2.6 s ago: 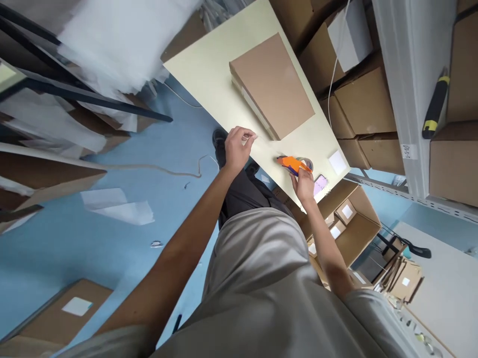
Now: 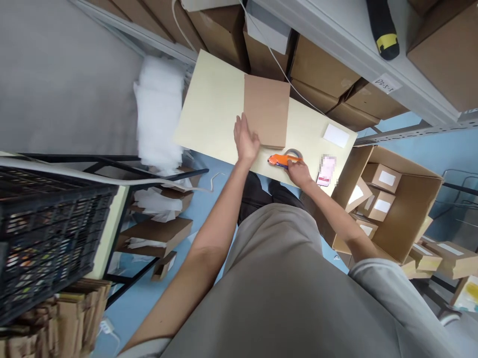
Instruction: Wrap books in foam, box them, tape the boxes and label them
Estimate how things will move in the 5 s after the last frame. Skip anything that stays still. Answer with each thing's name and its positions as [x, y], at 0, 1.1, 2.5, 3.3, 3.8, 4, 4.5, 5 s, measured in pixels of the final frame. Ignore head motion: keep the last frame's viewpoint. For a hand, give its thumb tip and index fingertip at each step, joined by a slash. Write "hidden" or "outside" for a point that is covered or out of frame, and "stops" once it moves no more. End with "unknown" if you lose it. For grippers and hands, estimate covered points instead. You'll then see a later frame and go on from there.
brown cardboard box: [266, 111] [265, 121] [247, 128] [239, 129] [242, 129] [247, 131] [247, 137] [248, 138]
orange and blue tape dispenser: [285, 159] [297, 160] [298, 162] [275, 167] [297, 174] [302, 162] [295, 160] [297, 159]
left hand: [263, 129]/[247, 111] [268, 155]/[265, 125] [274, 154]/[269, 127] [275, 152]/[274, 136] [277, 153]/[276, 151] [278, 158]/[275, 157] [269, 168]/[268, 145] [268, 169]/[268, 147]
right hand: [285, 169]/[290, 162] [300, 168]/[299, 162] [300, 173]/[303, 168] [281, 177]/[278, 172] [297, 181]/[296, 175] [304, 171]/[304, 166] [296, 168]/[298, 161] [294, 167]/[299, 158]

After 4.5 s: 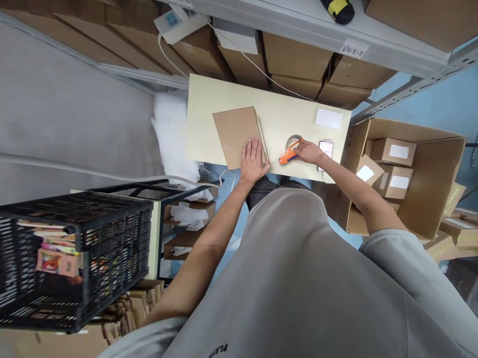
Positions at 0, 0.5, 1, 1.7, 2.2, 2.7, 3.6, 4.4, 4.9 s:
brown cardboard box: [240, 137] [240, 138] [238, 129] [205, 121] [205, 121] [236, 126] [242, 128] stops
orange and blue tape dispenser: [291, 150] [293, 149] [281, 144] outside outside hidden hidden hidden hidden
left hand: [267, 162]/[261, 141] [266, 163]/[262, 142] [262, 159]/[261, 137] [238, 48]/[239, 13] [224, 55]/[228, 31] [250, 148]/[255, 142] [254, 150]/[256, 144] stops
right hand: [294, 158]/[295, 150] [290, 156]/[295, 147] [278, 148]/[281, 148] [251, 39]/[265, 17] outside [272, 138]/[277, 128] [262, 152]/[260, 150] [265, 148]/[265, 151] [264, 145]/[264, 149]

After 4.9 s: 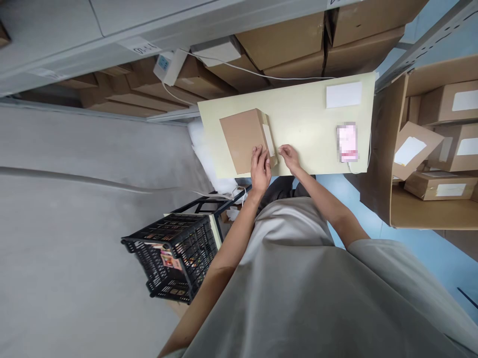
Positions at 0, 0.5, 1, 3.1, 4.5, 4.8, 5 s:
brown cardboard box: [247, 140] [246, 141] [246, 141] [268, 139] [262, 131] [255, 131] [255, 131]
left hand: [267, 160]/[268, 150] [268, 160]/[270, 150] [269, 161]/[269, 149] [246, 138]/[248, 136] [240, 142]/[230, 127] [276, 135]/[283, 134] [306, 131]/[310, 131]
right hand: [277, 146]/[278, 150] [282, 148]/[279, 149] [273, 144]/[266, 152] unknown

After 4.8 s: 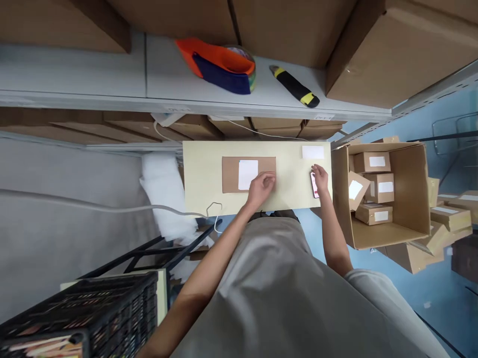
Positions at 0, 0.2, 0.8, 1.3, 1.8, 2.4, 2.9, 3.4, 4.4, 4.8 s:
white shipping label: [313, 152] [313, 152] [313, 152] [312, 150] [297, 149] [296, 149] [297, 147] [288, 168] [209, 212] [177, 220]
left hand: [272, 178]/[277, 177] [293, 175]/[296, 175] [300, 161]/[300, 159] [301, 159]/[299, 156] unknown
right hand: [314, 166]/[312, 164] [324, 161]/[322, 160] [320, 157]/[318, 157] [319, 154]/[316, 158] [304, 148]/[302, 158] [300, 144]/[302, 152] [303, 143]/[303, 152] [308, 153]/[298, 164] [225, 219]/[234, 210] [196, 224]/[211, 218]

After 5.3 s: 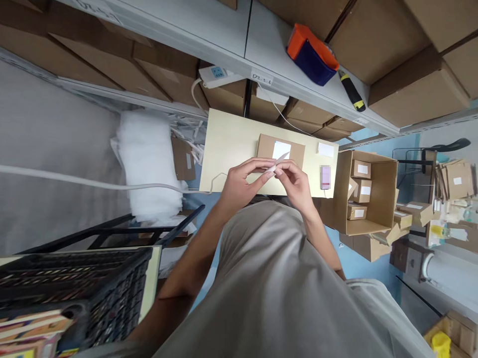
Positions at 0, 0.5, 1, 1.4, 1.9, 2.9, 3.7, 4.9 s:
white shipping label: [278, 162] [258, 163] [251, 159] [246, 156] [203, 159] [229, 159] [314, 163] [299, 162]
translucent label backing paper: hidden hidden hidden [254, 152] [272, 147] hidden hidden hidden
left hand: [276, 173]/[277, 166] [254, 167]/[261, 164] [246, 161]/[253, 164] [236, 147]/[238, 154] [181, 160]/[190, 164] [218, 160]/[218, 165] [314, 178]/[313, 179] [293, 162]/[286, 163]
right hand: [275, 169]/[272, 171] [256, 165]/[255, 169] [247, 161]/[247, 167] [249, 162]/[252, 170] [278, 140]/[283, 147] [249, 154]/[252, 159] [320, 161]/[315, 164] [310, 162]/[305, 165]

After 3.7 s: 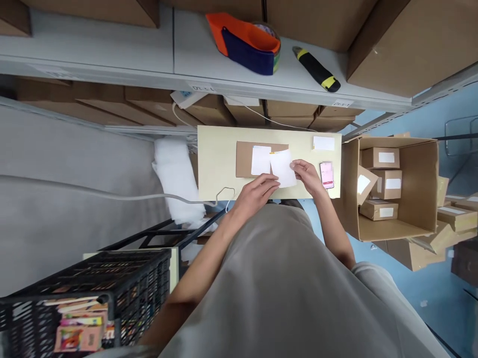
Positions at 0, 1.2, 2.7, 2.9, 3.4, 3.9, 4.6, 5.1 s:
white shipping label: [283, 168] [272, 167] [263, 160] stops
left hand: [278, 187]/[283, 187] [264, 168]/[262, 169] [254, 160]/[255, 162] [254, 160]/[255, 161] [254, 160]/[255, 161] [254, 161]/[255, 163] [257, 159]/[255, 161] [252, 154]/[251, 152]
right hand: [289, 164]/[292, 166] [279, 166]/[281, 169] [271, 157]/[272, 161] [271, 157]/[272, 161] [272, 157]/[271, 160] [272, 158]/[272, 161] [268, 156]/[272, 159] [270, 151]/[274, 154]

